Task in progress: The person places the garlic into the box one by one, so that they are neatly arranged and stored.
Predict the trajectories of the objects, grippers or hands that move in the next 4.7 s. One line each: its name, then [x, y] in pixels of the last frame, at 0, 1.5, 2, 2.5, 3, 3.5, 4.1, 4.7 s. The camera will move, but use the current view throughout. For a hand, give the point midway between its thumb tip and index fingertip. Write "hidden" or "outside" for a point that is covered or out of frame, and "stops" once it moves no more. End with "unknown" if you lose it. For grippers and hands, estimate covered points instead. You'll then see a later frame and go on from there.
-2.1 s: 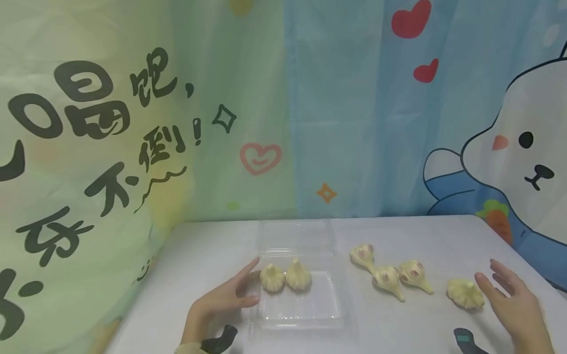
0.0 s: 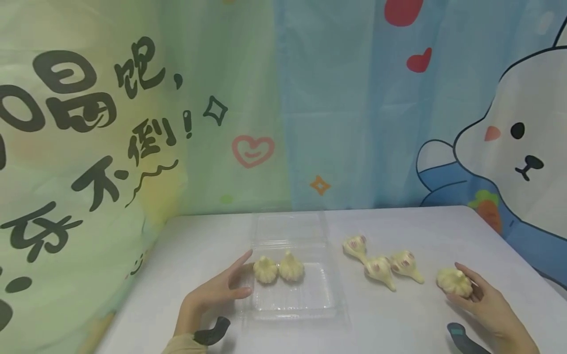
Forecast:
white garlic bulb: [455, 283] [453, 281] [453, 280] [452, 278] [449, 273] [442, 266] [437, 256] [423, 246]
right hand: [453, 273] [452, 270] [452, 269] [452, 267] [450, 262] [445, 254] [444, 248] [430, 240]

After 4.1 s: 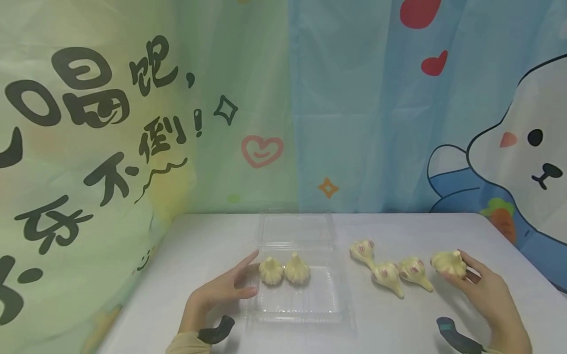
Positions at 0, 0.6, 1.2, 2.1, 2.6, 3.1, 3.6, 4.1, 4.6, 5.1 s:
white garlic bulb: [448, 264] [434, 253] [413, 243] [382, 238] [362, 238] [338, 245] [325, 253] [322, 263] [322, 266] [322, 268]
right hand: [455, 255] [441, 247] [418, 238] [389, 235] [367, 235] [345, 242] [332, 251] [327, 258] stops

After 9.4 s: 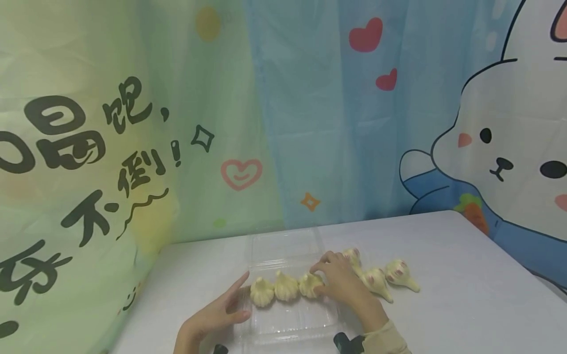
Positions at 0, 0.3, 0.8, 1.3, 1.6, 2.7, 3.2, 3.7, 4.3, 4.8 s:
right hand: [319, 277] [320, 273] [341, 254] [380, 245] [387, 249] [399, 262] [399, 263] [406, 259] [400, 252] [404, 255]

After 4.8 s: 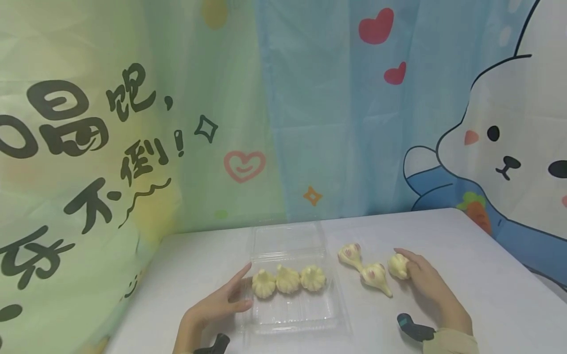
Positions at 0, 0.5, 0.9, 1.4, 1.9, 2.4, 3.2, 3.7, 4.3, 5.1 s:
garlic bulb with purple marks: [400, 265] [400, 268] [401, 268] [402, 265] [399, 264] [398, 264] [397, 259] [387, 248] [353, 248] [321, 255]
right hand: [406, 251] [397, 263] [396, 259] [400, 258] [403, 258] [404, 261] [406, 255] [395, 247] [361, 244] [327, 250]

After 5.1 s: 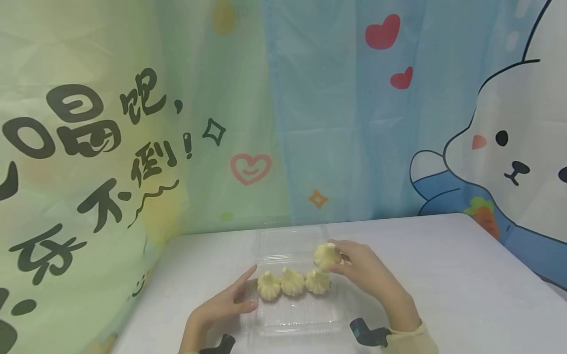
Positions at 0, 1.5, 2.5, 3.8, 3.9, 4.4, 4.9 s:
garlic bulb with purple marks: [327, 257] [279, 300] [271, 310] stops
right hand: [332, 253] [286, 293] [282, 308] [278, 306] [279, 306] [281, 296] [320, 257]

